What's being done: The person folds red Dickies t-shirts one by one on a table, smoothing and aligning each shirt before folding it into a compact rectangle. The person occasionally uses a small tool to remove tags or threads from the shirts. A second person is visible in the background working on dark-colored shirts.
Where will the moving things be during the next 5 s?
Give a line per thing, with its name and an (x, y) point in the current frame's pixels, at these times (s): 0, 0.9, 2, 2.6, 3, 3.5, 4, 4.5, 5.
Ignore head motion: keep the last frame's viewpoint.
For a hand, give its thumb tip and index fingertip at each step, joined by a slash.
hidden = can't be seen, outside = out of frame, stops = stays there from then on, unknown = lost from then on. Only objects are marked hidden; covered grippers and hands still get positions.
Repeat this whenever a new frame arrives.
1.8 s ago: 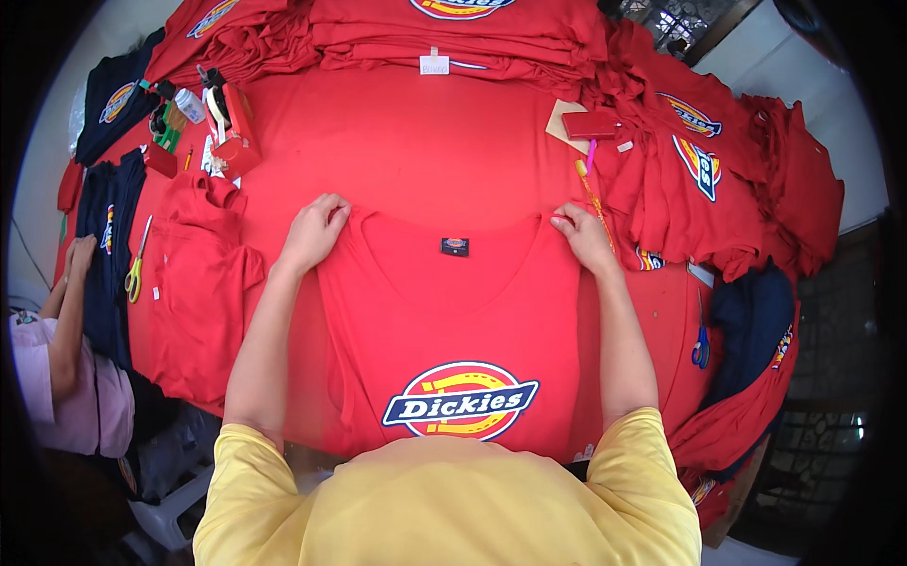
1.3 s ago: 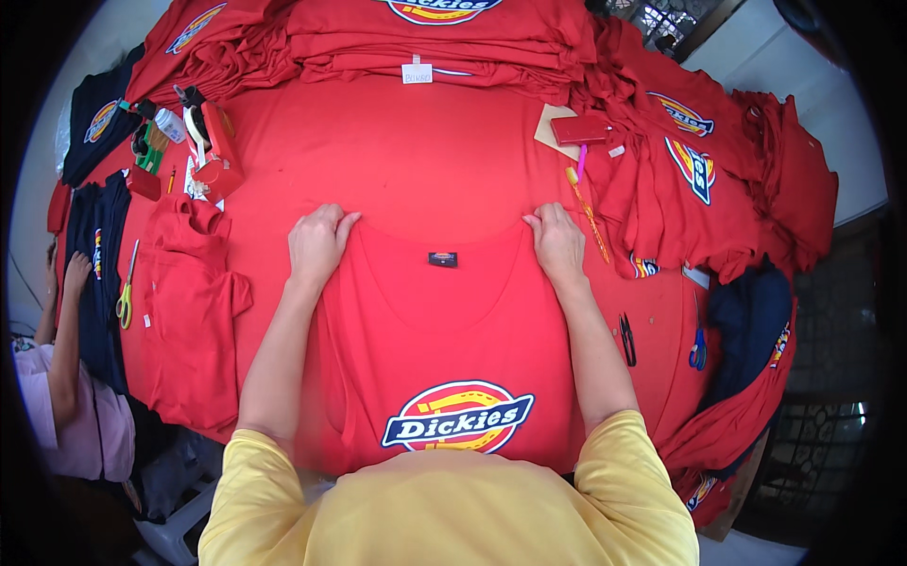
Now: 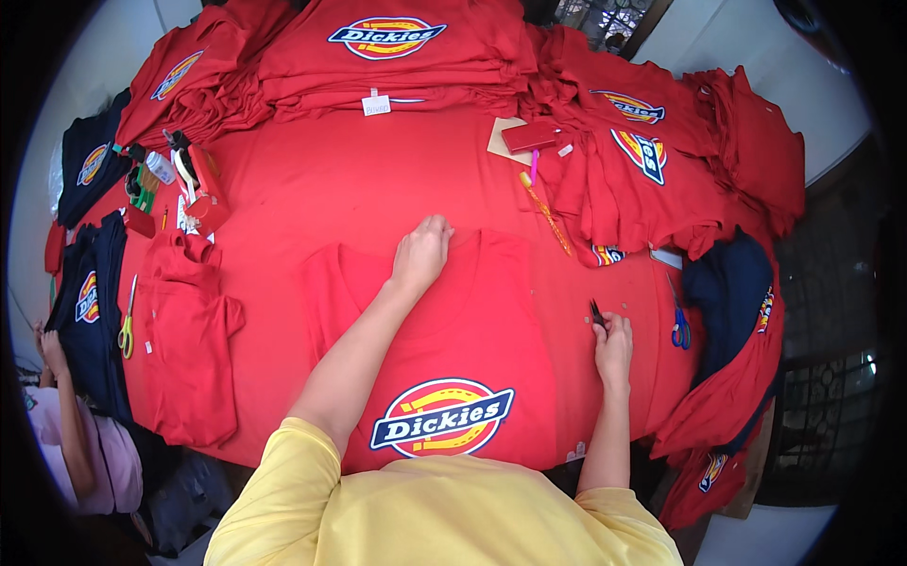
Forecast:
red Dickies sleeveless shirt: (432, 361) (438, 360) (431, 371) (420, 380) (411, 376) (387, 387) (381, 405) (369, 387) (389, 389)
black thread snips: (598, 316) (503, 244) (600, 309) stops
left hand: (447, 232)/(442, 232) (489, 246)/(482, 233) (347, 446)/(330, 430) (325, 441)/(318, 422) (344, 436)/(331, 414) (303, 457)/(297, 463) (303, 449)/(297, 444) (335, 397)/(335, 379) (359, 283)/(359, 273)
right hand: (600, 326)/(606, 319) (509, 252)/(511, 242) (435, 299)/(411, 280) (350, 422)/(353, 416) (362, 395)/(360, 396) (311, 252)/(318, 242) (498, 308)/(512, 296) (409, 411)/(399, 400) (465, 420)/(460, 399)

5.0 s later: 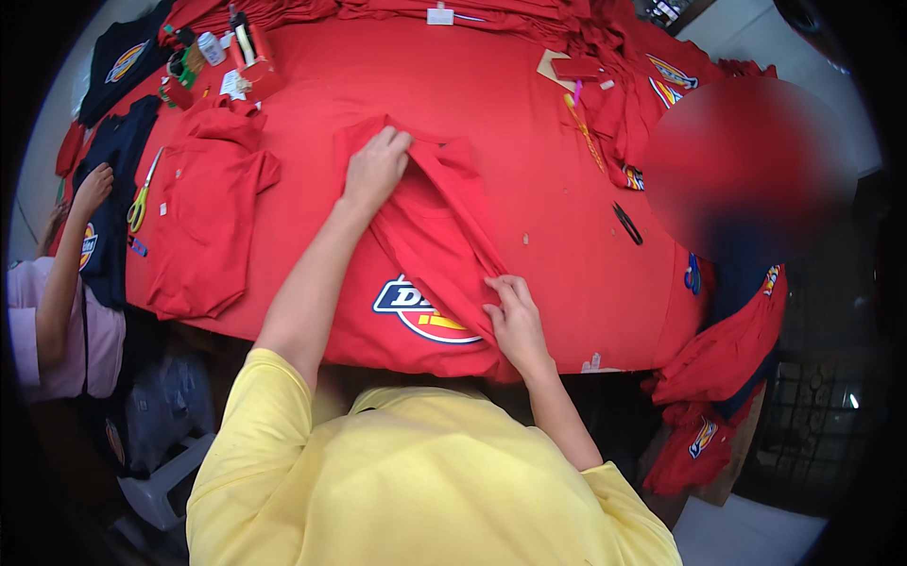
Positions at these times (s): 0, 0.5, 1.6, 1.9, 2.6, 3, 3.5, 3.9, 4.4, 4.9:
red Dickies sleeveless shirt: (418, 262) (405, 257) (456, 254) (428, 251) (414, 252) (411, 255) (417, 255) stops
black thread snips: (628, 224) (628, 224) (628, 224) (628, 224) (628, 224) (628, 224) (628, 224) (613, 221) (530, 321) (528, 317)
left hand: (405, 156)/(407, 146) (378, 150)/(385, 138) (434, 103)/(446, 95) (527, 307)/(525, 290) (463, 326)/(463, 296) (477, 323)/(475, 323) (491, 317)/(491, 320) (489, 316)/(489, 317) (503, 309)/(503, 308) (510, 314)/(511, 314)
right hand: (491, 305)/(489, 280) (467, 325)/(474, 305) (579, 315)/(578, 314) (541, 294)/(529, 294) (511, 315)/(517, 310) (496, 312)/(494, 305) (543, 263)/(539, 259) (613, 231)/(620, 224) (519, 332)/(528, 320) (523, 323)/(528, 313)

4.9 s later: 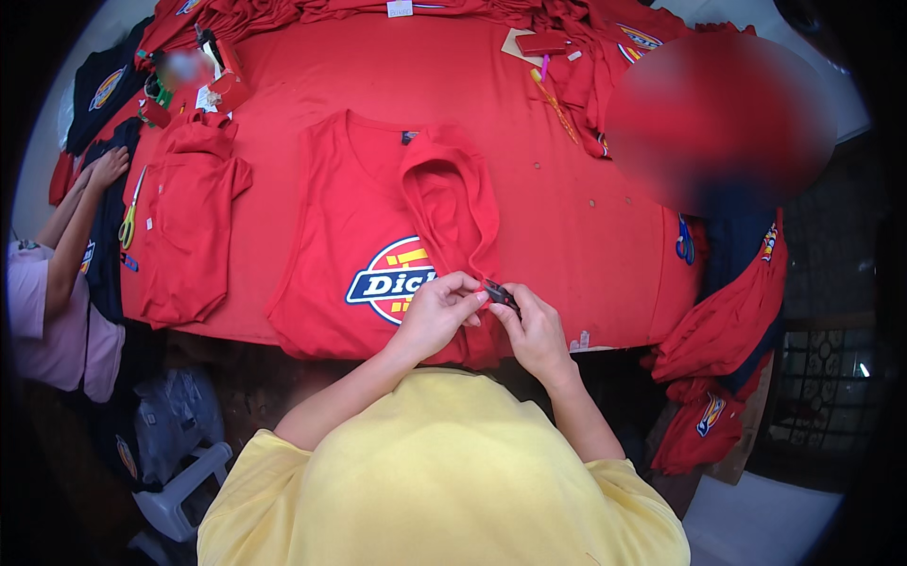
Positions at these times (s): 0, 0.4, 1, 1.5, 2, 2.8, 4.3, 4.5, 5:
red Dickies sleeveless shirt: (390, 243) (391, 243) (389, 241) (389, 241) (384, 242) (387, 175) (406, 185) (406, 185) (401, 193)
black thread snips: (500, 296) (524, 273) (505, 290) (554, 257) (505, 278) (642, 68) (599, 218) stops
left hand: (483, 294)/(485, 294) (479, 295)/(481, 295) (471, 288)/(473, 292) (472, 289)/(473, 294) (474, 293)/(465, 287) (201, 81)/(193, 75) (282, 318)/(270, 281) (387, 251)/(372, 206) (302, 222)/(275, 190)
right hand: (497, 303)/(504, 292) (503, 279)/(506, 270) (488, 281)/(488, 276) (538, 246)/(534, 251) (480, 286)/(486, 280) (612, 62)/(616, 67) (585, 274)/(583, 268) (517, 240)/(526, 208) (503, 245)/(514, 207)

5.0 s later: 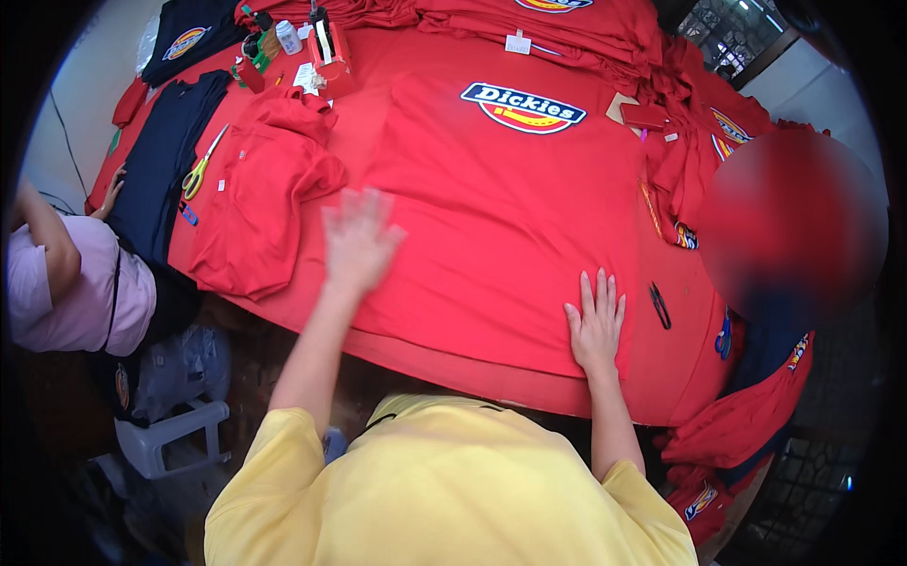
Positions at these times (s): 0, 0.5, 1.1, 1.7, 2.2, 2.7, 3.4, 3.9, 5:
red Dickies sleeveless shirt: (489, 233) (492, 235) (494, 241) (498, 256) (496, 253) (496, 253) (496, 253) (496, 253) (522, 161)
yellow-orange toothbrush: (652, 209) (652, 209) (652, 209) (652, 209) (657, 186) (398, 225) (440, 285) (655, 197) (669, 258)
left hand: (387, 234)/(368, 196) (366, 219)/(340, 195) (449, 277)/(438, 233) (371, 289)/(349, 247) (378, 297)/(355, 250) (392, 305)/(382, 231) (388, 311)/(377, 230) (381, 305)/(370, 229) (352, 82)/(348, 54)
right hand: (568, 307)/(588, 274) (570, 307)/(588, 276) (585, 320)/(607, 288) (597, 318)/(609, 299) (664, 201)/(670, 207) (437, 243)/(456, 240) (477, 260)/(492, 260) (658, 219)/(662, 229) (699, 201)/(695, 175)

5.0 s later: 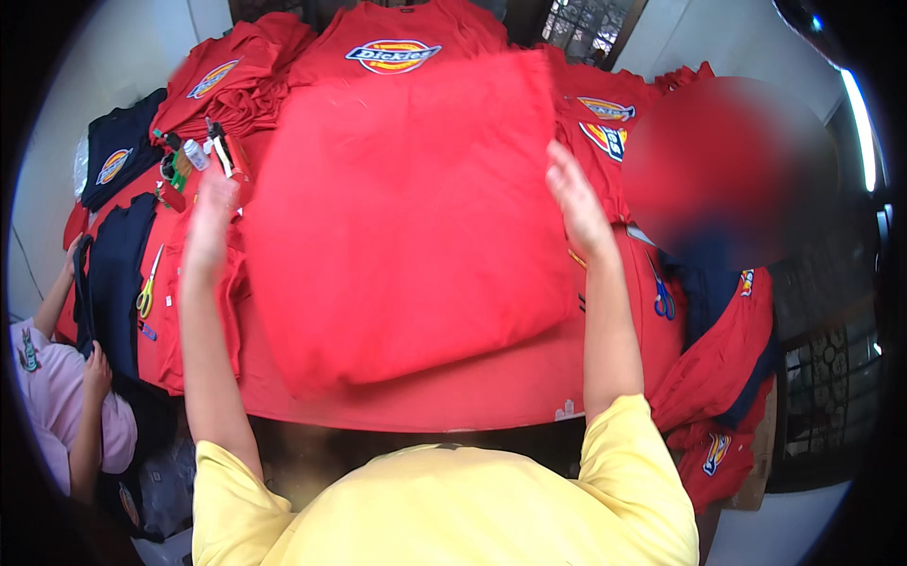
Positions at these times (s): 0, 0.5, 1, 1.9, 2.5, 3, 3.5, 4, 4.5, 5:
red Dickies sleeveless shirt: (404, 219) (419, 249) (416, 325) (394, 315) (385, 451) (426, 472) (435, 409) (413, 529) (386, 520) (297, 250)
left hand: (245, 195)/(241, 169) (337, 366)/(353, 331) (317, 408)/(323, 401) (265, 389)/(263, 376) (280, 295)/(303, 276) (540, 491)/(560, 485) (470, 364)/(498, 349) (426, 389)/(439, 386) (327, 372)/(345, 368) (69, 148)/(87, 116)
right hand: (570, 195)/(562, 173) (527, 335)/(515, 304) (618, 382)/(611, 371) (563, 340)/(554, 341) outside/(574, 551) outside (550, 504)/(546, 505) outside outside (750, 447)/(764, 410)

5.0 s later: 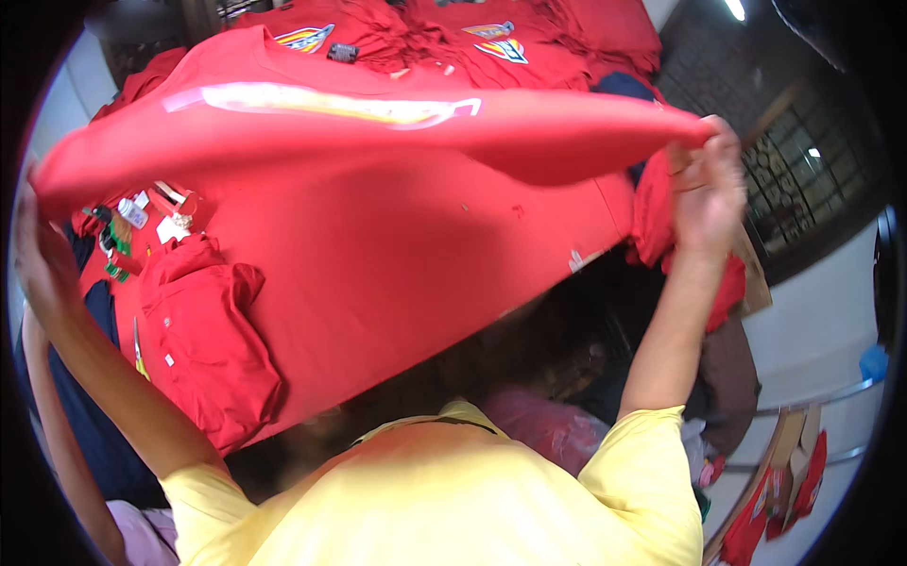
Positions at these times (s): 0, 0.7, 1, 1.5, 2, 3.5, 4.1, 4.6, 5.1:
red Dickies sleeveless shirt: (368, 120) (376, 217) (376, 216) (373, 203) (388, 208) (358, 232) (361, 227) (373, 230) (379, 233)
right hand: (723, 144)/(713, 120) (541, 220)/(534, 208) (593, 255)/(598, 256) (432, 187)/(427, 188) (262, 193)/(264, 188) (335, 154)/(329, 152) (380, 142)/(380, 137) (426, 194)/(407, 187) (388, 225)/(386, 186)

